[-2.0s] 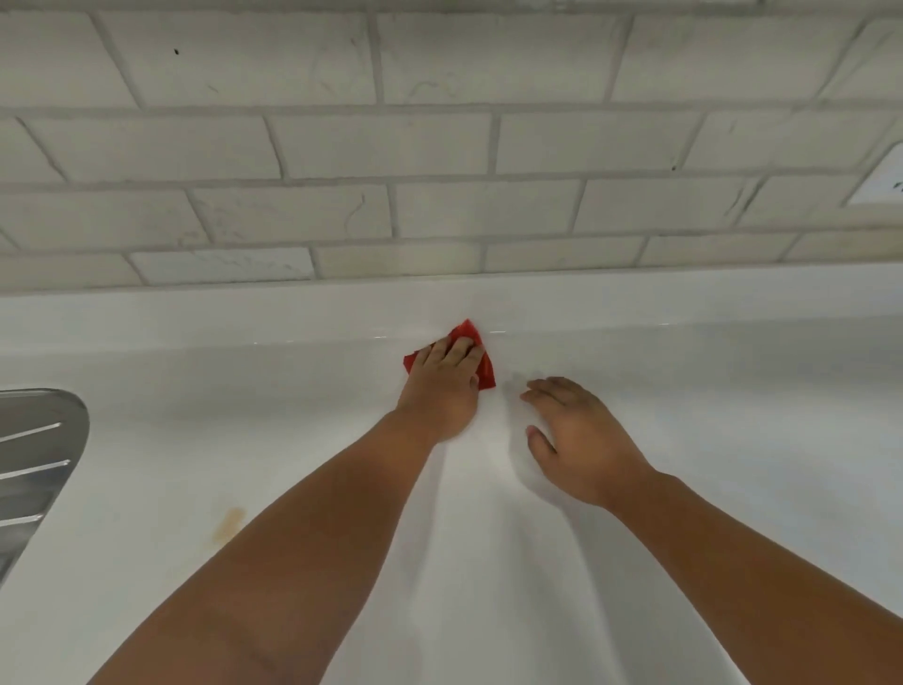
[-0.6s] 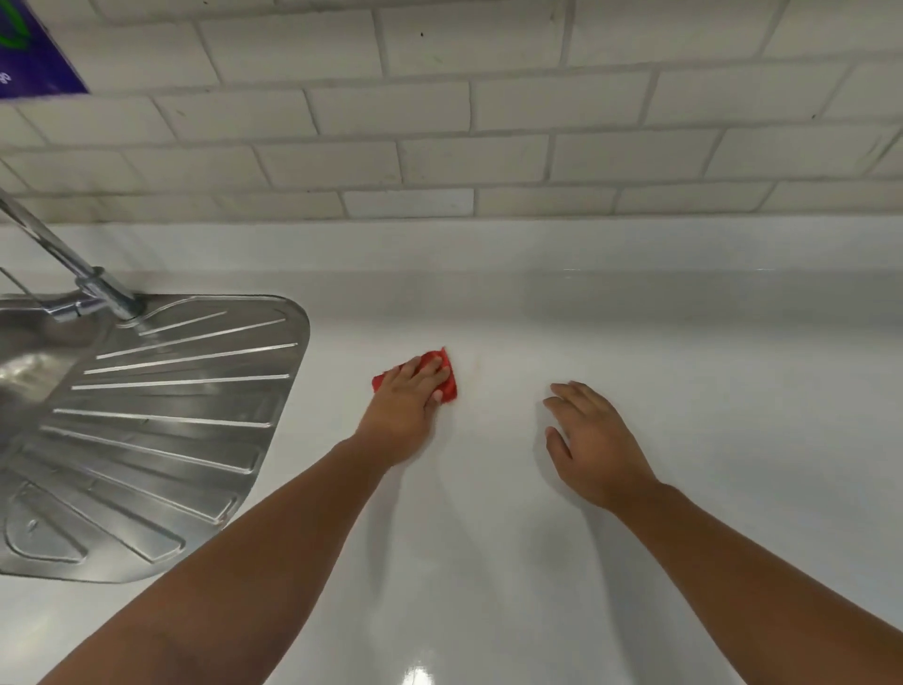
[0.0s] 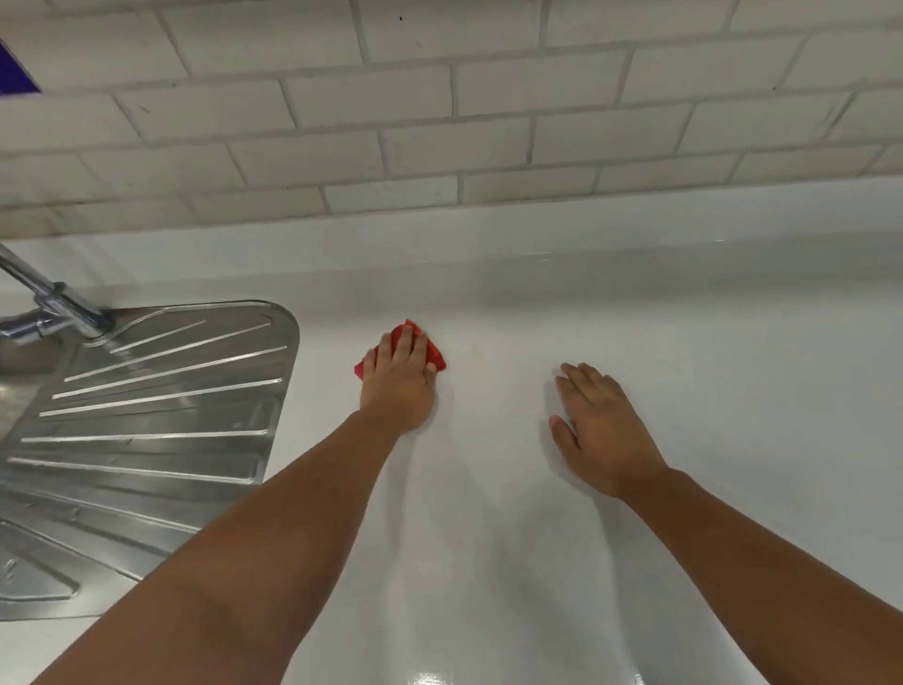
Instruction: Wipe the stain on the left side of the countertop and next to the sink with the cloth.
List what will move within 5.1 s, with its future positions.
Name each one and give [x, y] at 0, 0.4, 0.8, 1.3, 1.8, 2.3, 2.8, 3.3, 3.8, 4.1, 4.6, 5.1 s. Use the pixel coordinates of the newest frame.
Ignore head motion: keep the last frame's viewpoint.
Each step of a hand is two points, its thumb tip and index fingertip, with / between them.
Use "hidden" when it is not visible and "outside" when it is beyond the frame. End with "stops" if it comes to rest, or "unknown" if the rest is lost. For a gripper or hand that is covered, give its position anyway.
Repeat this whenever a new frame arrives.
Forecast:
red cloth: [404, 353] [421, 393] [483, 327] [440, 333] [481, 381] [429, 413] [325, 350] [325, 304] [443, 271] [486, 279] [501, 437] [515, 655]
left hand: [427, 363]/[419, 333] [434, 415]/[440, 383] [503, 341]/[503, 312] [457, 348]/[456, 323] [489, 402]/[504, 371] [441, 433]/[451, 397] [341, 355]/[340, 328] [339, 309]/[335, 287] [454, 278]/[459, 253] [493, 287]/[507, 267] [507, 457]/[531, 425] outside/[548, 629]
right hand: [558, 415]/[562, 377] [581, 412]/[589, 376] [580, 415]/[590, 379] [582, 416]/[590, 379] [581, 418]/[589, 383] [502, 405]/[511, 361] [442, 353]/[452, 322] [462, 318]/[472, 294] [500, 298]/[509, 275] [537, 330]/[544, 303] [594, 462]/[584, 416] outside/[583, 596]

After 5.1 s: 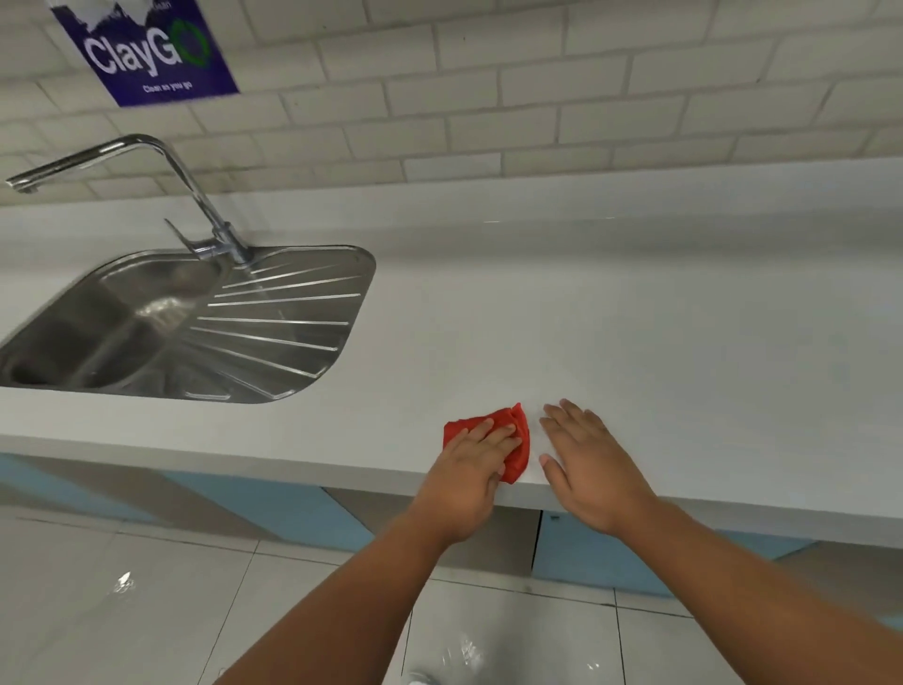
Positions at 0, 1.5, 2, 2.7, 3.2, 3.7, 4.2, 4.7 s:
red cloth: [491, 442] [335, 378] [342, 371] [417, 355] [428, 323] [389, 255] [479, 232] [578, 241]
left hand: [497, 463]/[516, 432] [345, 393]/[356, 366] [358, 380]/[359, 349] [430, 366]/[438, 335] [445, 330]/[446, 309] [402, 259]/[397, 242] [490, 235]/[492, 219] [589, 248]/[599, 231]
right hand: [547, 453]/[543, 415] [406, 408]/[432, 367] [389, 394]/[413, 356] [460, 348]/[472, 321] [483, 313]/[490, 293] [479, 263]/[491, 248] [529, 265]/[545, 252] [650, 289]/[659, 271]

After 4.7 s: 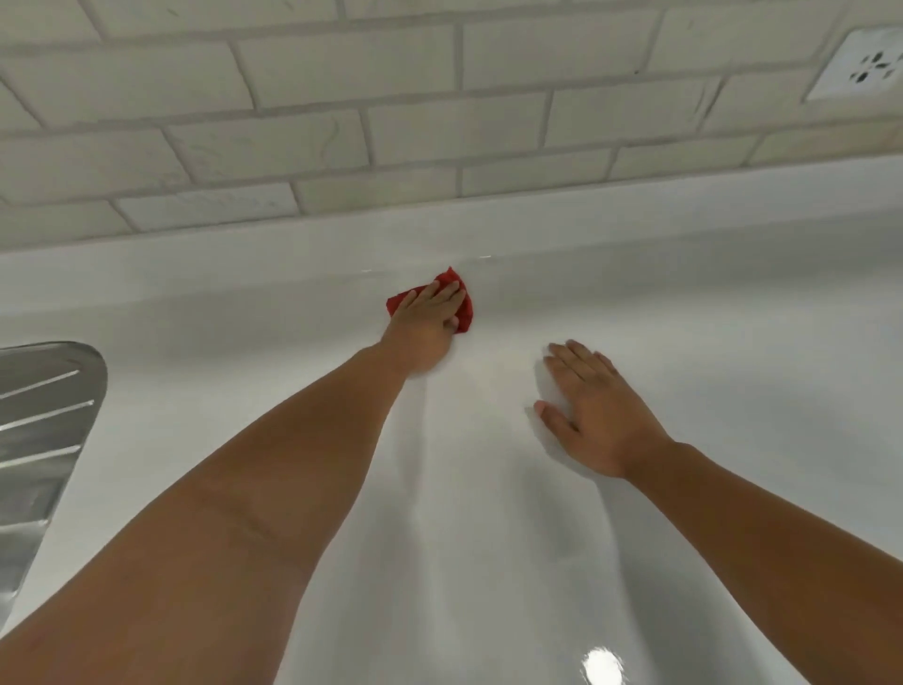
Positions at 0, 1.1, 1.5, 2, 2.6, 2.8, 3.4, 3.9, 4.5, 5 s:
red cloth: [436, 304] [498, 531] [417, 619] outside outside [814, 634] outside [736, 423] [591, 278] [680, 324]
left hand: [452, 315]/[462, 285] [540, 554]/[515, 493] [463, 645]/[438, 574] outside/[550, 667] outside/[713, 647] outside/[834, 592] outside/[884, 509] [643, 390]/[632, 361] [539, 324]/[541, 301] [690, 291]/[666, 296]
right hand: [543, 402]/[548, 354] [760, 630]/[709, 528] [781, 669]/[731, 556] outside/[727, 586] outside/[854, 620] outside outside [747, 444]/[703, 389] [583, 286]/[582, 255] [682, 329]/[682, 288]

